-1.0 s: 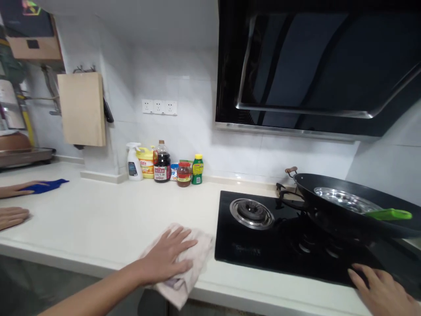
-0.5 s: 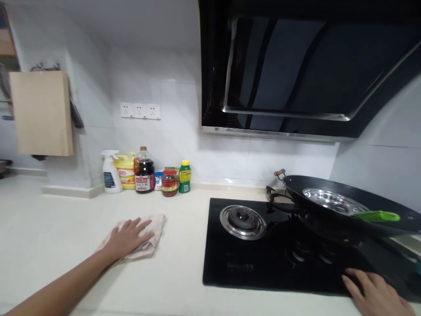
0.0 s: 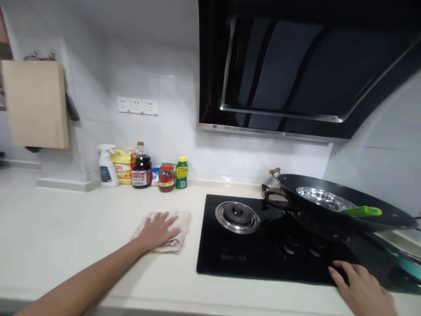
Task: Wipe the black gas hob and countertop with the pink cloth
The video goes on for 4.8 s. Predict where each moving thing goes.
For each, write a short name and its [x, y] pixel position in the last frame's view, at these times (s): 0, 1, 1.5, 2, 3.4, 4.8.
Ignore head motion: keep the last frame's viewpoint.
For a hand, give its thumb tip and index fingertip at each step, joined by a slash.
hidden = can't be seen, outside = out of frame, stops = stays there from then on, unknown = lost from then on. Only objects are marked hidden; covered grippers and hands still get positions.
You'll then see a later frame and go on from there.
pink cloth: [164, 232] [210, 308] [99, 305] [57, 290] [311, 315] [376, 311]
left hand: [181, 234]/[181, 221] outside outside/[120, 286] [50, 315]/[80, 282] outside/[316, 308] [207, 273]/[208, 257]
right hand: [334, 270]/[334, 265] [333, 269]/[335, 264] [333, 270]/[334, 263] [333, 268]/[333, 263] outside/[321, 305] outside/[353, 287]

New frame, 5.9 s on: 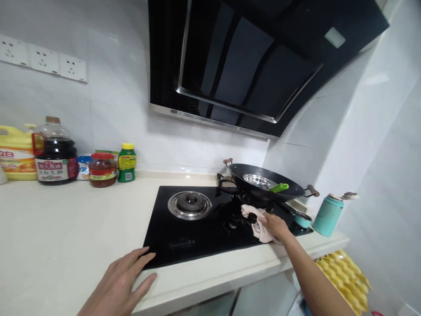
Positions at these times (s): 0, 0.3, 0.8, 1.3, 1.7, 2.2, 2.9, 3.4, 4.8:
pink cloth: [259, 223] [252, 215] [240, 212] [244, 211] [246, 214] [258, 237] [241, 247] [213, 219] [161, 199]
left hand: [152, 275]/[153, 255] [151, 274]/[153, 256] [149, 269]/[151, 255] [149, 268]/[152, 256] [150, 270]/[153, 256] [152, 272]/[154, 257] [152, 272]/[156, 257] [143, 277]/[156, 261] [154, 230]/[160, 220]
right hand: [260, 217]/[261, 219] [248, 207]/[250, 212] [239, 213]/[238, 217] [242, 220]/[241, 219] [245, 225]/[244, 226] [261, 250]/[264, 252] [243, 248]/[240, 240] [210, 218]/[214, 215] [155, 204]/[154, 197]

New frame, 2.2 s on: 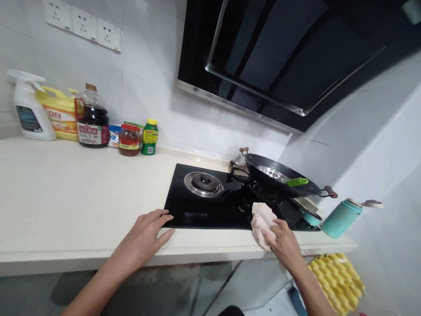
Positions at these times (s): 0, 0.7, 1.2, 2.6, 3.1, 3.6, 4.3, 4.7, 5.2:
pink cloth: [264, 224] [247, 229] [223, 200] [178, 175] [178, 211] [189, 204] [199, 212] [219, 201] [227, 193]
left hand: [171, 230]/[172, 220] [171, 230]/[173, 220] [164, 232]/[174, 223] [173, 199]/[178, 191] [164, 183]/[168, 183] [160, 182]/[162, 186] [163, 188]/[163, 193] [166, 194]/[166, 198] [163, 196]/[165, 199]
right hand: [265, 235]/[268, 238] [249, 229]/[247, 222] [222, 198]/[224, 197] [172, 178]/[171, 172] [180, 226]/[173, 216] [197, 191]/[195, 192] [194, 212]/[190, 205] [217, 197]/[212, 196] [223, 191]/[219, 190]

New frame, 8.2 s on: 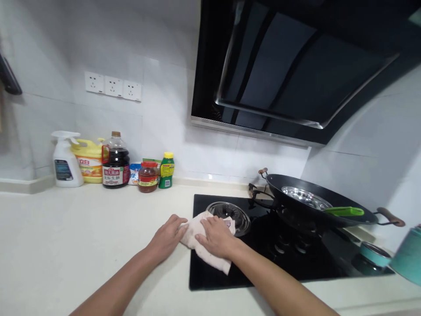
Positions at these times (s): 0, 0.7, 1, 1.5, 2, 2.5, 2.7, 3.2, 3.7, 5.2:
pink cloth: [209, 240] [258, 233] [261, 223] [232, 262] [203, 292] [242, 257] [243, 257] [257, 230] [247, 209] [223, 252]
left hand: [185, 225]/[188, 224] [190, 230]/[191, 229] [192, 232]/[192, 231] [193, 233]/[193, 233] [189, 231]/[191, 232] [190, 231]/[191, 232] [189, 232]/[190, 233] [191, 235]/[192, 238] [193, 243]/[197, 236] [212, 248]/[214, 239]
right hand: [197, 237]/[201, 228] [252, 223]/[250, 218] [251, 214]/[255, 216] [211, 259]/[214, 242] [193, 291]/[193, 266] [255, 235]/[249, 221] [238, 243]/[236, 233] [242, 222]/[251, 218] [234, 205]/[236, 202] [200, 305]/[198, 245]

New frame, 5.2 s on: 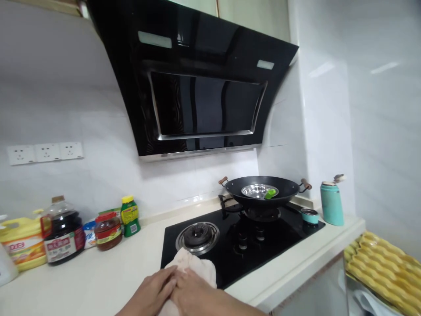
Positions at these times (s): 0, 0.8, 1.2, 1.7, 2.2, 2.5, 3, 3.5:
pink cloth: [187, 276] [216, 260] [215, 246] [226, 231] [233, 219] [236, 226] stops
left hand: [176, 278]/[181, 268] [219, 257]/[220, 246] [225, 242]/[224, 235] [239, 225]/[232, 219] [250, 219]/[238, 210] [254, 233]/[248, 218] [255, 239]/[250, 220] [253, 224]/[245, 215]
right hand: outside/[159, 282] [278, 239]/[276, 240] [276, 243]/[275, 239] stops

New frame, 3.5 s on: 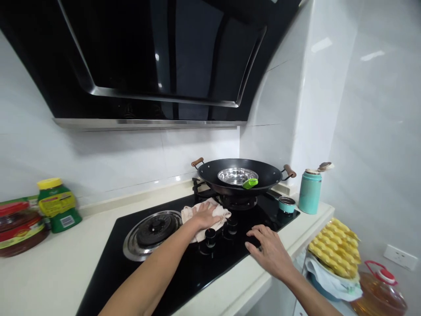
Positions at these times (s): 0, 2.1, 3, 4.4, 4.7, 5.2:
pink cloth: [205, 218] hidden [163, 282] [183, 253] [175, 287] [110, 314]

